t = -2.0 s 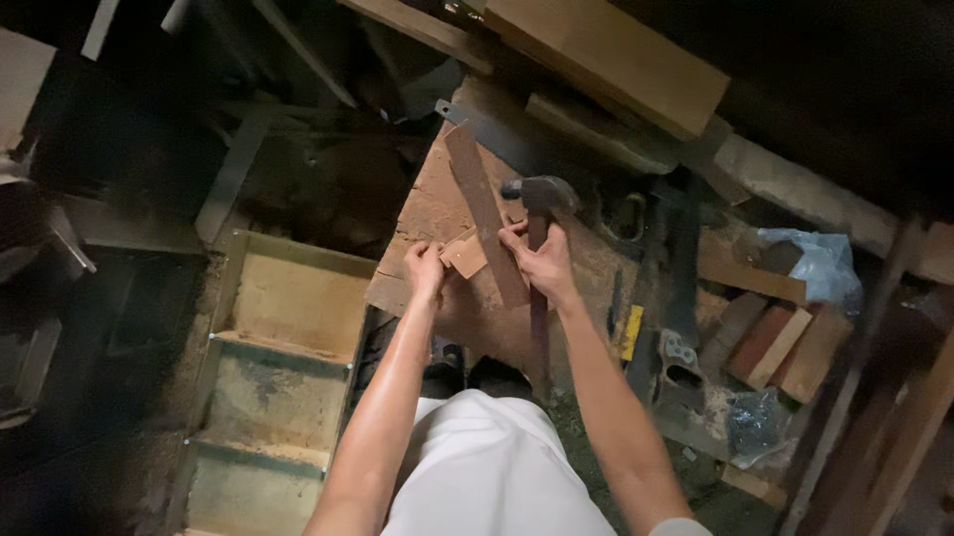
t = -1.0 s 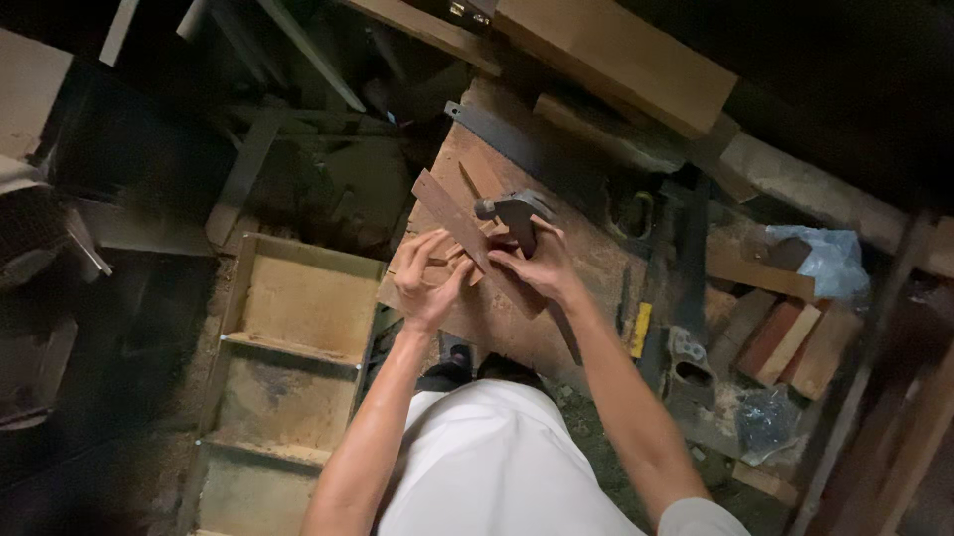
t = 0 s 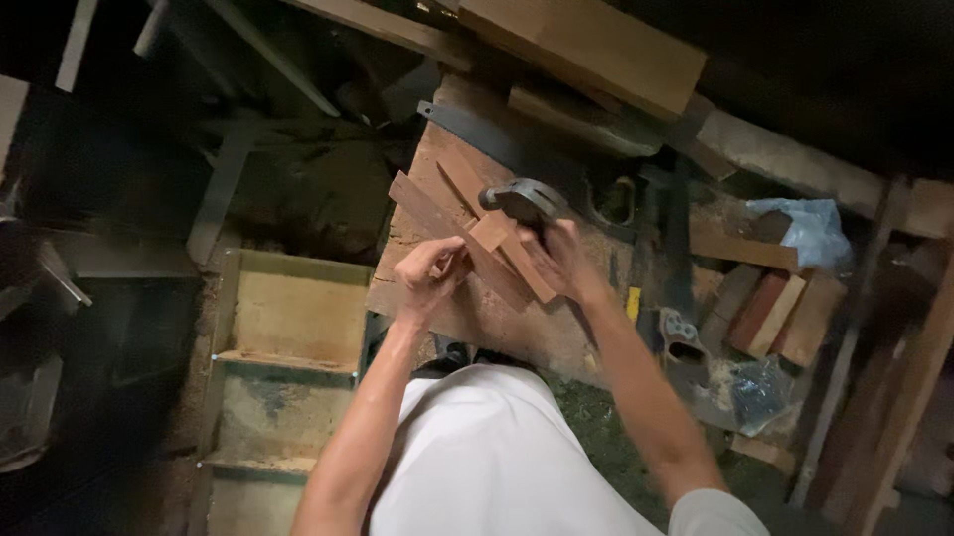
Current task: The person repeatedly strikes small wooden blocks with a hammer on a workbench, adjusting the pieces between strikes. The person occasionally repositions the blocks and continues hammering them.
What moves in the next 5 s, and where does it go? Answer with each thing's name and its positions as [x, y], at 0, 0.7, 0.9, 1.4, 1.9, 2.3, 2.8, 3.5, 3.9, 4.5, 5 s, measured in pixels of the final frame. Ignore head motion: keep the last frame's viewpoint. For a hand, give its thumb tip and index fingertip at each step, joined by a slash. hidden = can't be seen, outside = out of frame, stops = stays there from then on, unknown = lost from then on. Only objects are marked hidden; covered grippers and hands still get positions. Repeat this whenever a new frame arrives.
claw hammer with dark handle: [540, 226] [510, 260] [507, 261] [505, 263] [511, 257] [514, 255] [531, 254] [510, 256] [487, 245] [513, 244] [511, 250]
long thin wooden slat: [458, 241] [457, 246] [456, 241] [457, 241] [453, 236] [456, 238] [456, 251] [465, 256] [460, 250] [461, 257] [469, 264]
short wooden block: [481, 240] hidden hidden hidden [468, 246] [458, 246] [444, 245] [452, 249] hidden hidden hidden
right hand: [517, 235]/[524, 239] [506, 273]/[505, 255] [502, 274]/[509, 262] [502, 274]/[506, 263] [497, 271]/[501, 255] [496, 269]/[502, 249] [522, 270]/[516, 255] [478, 262]/[492, 256] [467, 252]/[479, 239] [493, 247]/[498, 243] [490, 258]/[499, 254]

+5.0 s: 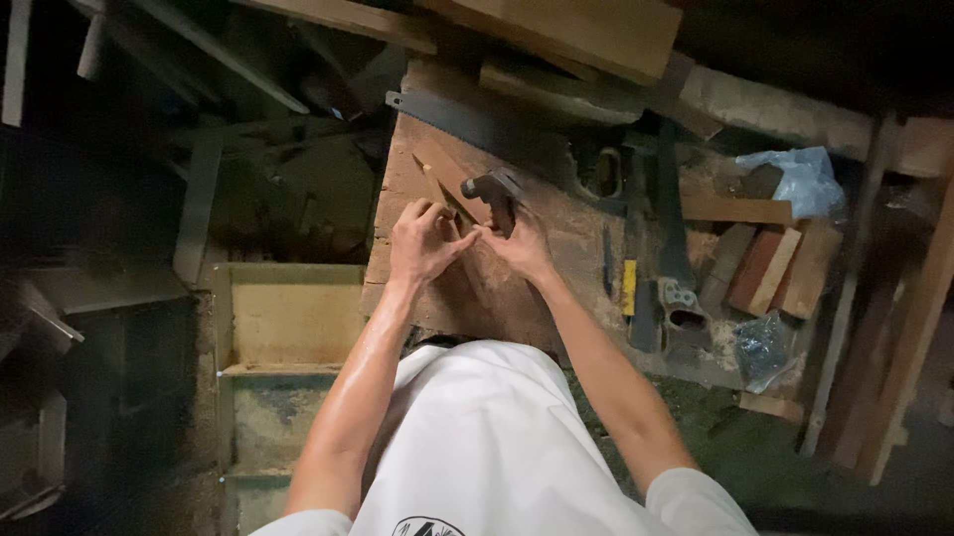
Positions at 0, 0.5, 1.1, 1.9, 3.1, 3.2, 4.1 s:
claw hammer with dark handle: [504, 217] [521, 214] [538, 225] [606, 236] [534, 218] [530, 217] [526, 220]
short wooden block: hidden [453, 224] [468, 217] [497, 203] [393, 209] [395, 210] [454, 211]
left hand: [470, 231]/[448, 219] [460, 231]/[447, 213] [456, 224]/[455, 213] [482, 235]/[459, 203] [373, 234]/[387, 212] [379, 232]/[386, 210] [449, 237]/[438, 208]
right hand: [483, 229]/[492, 224] [490, 224]/[506, 212] [518, 232]/[523, 224] [572, 230]/[589, 229] [496, 225]/[507, 228] [491, 222]/[502, 225] [505, 221]/[517, 218]

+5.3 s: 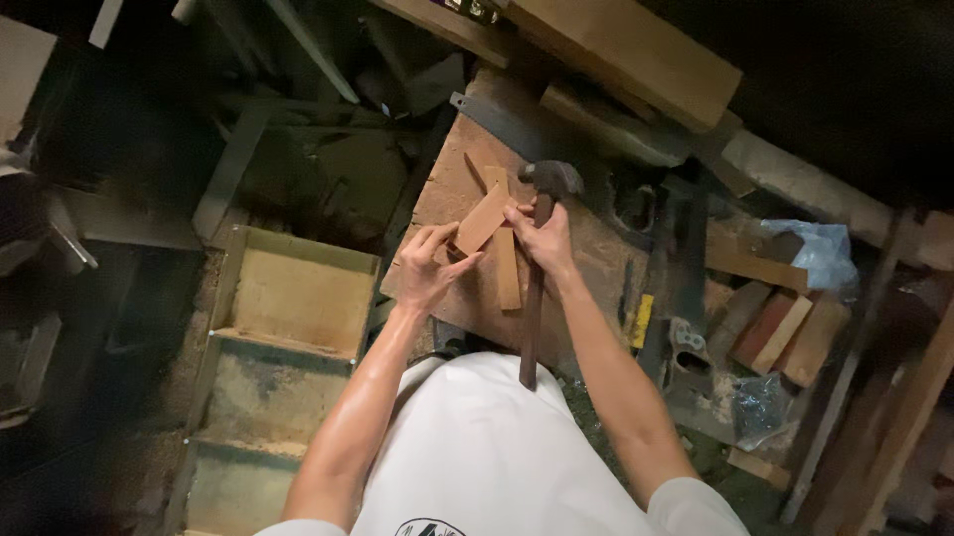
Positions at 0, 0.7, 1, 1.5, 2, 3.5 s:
claw hammer with dark handle: [543, 223] [527, 243] [514, 249] [494, 248] [490, 249] [494, 235]
left hand: [476, 253]/[456, 223] [478, 255]/[460, 227] [473, 254]/[455, 224] [475, 253]/[443, 210] stops
right hand: [510, 208]/[527, 203] [515, 247]/[509, 245] [499, 253]/[497, 242] [483, 251]/[482, 238] stops

